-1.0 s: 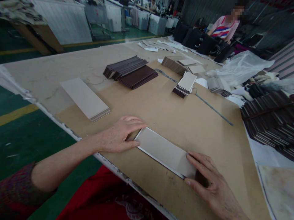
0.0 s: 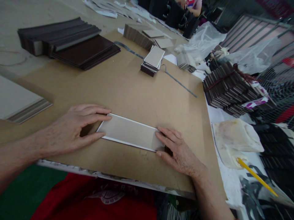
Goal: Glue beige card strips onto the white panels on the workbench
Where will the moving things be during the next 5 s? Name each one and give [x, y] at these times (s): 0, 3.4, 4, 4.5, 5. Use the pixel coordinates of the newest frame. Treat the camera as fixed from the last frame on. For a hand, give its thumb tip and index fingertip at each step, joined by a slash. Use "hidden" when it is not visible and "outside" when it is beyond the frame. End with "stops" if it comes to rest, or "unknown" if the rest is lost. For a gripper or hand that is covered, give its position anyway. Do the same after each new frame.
panel with beige card strip: [130, 132] hidden [156, 56] stops
bunch of brown-backed white panels: [53, 32] [53, 32] [53, 32] [53, 28] [53, 24]
left hand: [104, 131]/[112, 119] [83, 137]/[101, 116] outside [43, 31]/[45, 30] unknown

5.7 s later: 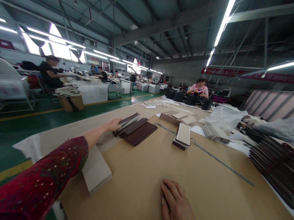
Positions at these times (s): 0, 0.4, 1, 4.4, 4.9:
bunch of brown-backed white panels: [129, 119] [124, 108] [194, 173] hidden outside
white panel: hidden hidden [190, 214] [250, 214] [250, 214]
left hand: [125, 126]/[124, 123] [123, 111]/[120, 110] [165, 185]/[170, 165] unknown
right hand: [165, 196]/[160, 185] [164, 196]/[161, 182] [196, 213]/[178, 194] [213, 203]/[226, 194] outside

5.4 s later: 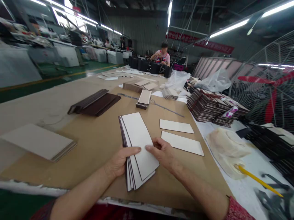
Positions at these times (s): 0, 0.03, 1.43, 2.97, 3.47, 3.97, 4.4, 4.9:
bunch of brown-backed white panels: [137, 152] [136, 152] [129, 148] hidden hidden [103, 150] [104, 156] [97, 163]
white panel: [140, 144] [140, 144] [164, 156] stops
white panel: hidden hidden [166, 143] [183, 180] [177, 176] stops
white panel: hidden hidden hidden hidden [134, 147] [146, 107] [128, 119] [129, 117]
left hand: [142, 149]/[146, 144] [142, 149]/[146, 144] [135, 141]/[139, 136] unknown
right hand: [146, 147]/[149, 147] [145, 146]/[149, 148] [178, 147]/[175, 145] [177, 174]/[180, 152] [143, 150]/[145, 146] [156, 108]/[154, 108] [134, 122]/[135, 117] [128, 126]/[128, 123]

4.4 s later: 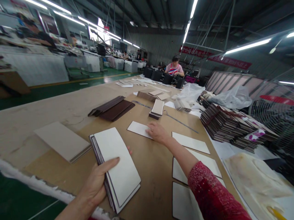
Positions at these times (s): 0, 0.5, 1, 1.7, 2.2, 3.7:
bunch of brown-backed white panels: [116, 167] [109, 174] [101, 182] [101, 180] [102, 178] [79, 179]
white panel: [143, 130] [149, 128] stops
white panel: hidden hidden [142, 141] [133, 134] stops
white panel: hidden hidden hidden [119, 160] [138, 143] [131, 156]
right hand: [145, 132]/[146, 126] [140, 136]/[140, 132] [144, 137]/[143, 138] [127, 150]/[126, 151] [142, 138]/[145, 142] [145, 144]/[149, 147]

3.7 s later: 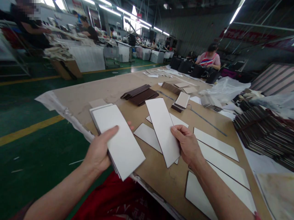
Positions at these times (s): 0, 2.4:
white panel: [163, 131] [133, 156]

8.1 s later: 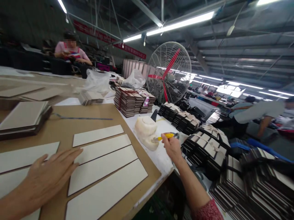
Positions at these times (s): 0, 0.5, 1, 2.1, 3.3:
yellow glue brush: [165, 137] [166, 136] [165, 138] hidden [101, 125]
left hand: [70, 163]/[81, 151] [66, 169]/[77, 161] [65, 169]/[76, 161] [65, 156]/[78, 146] [66, 159]/[78, 145]

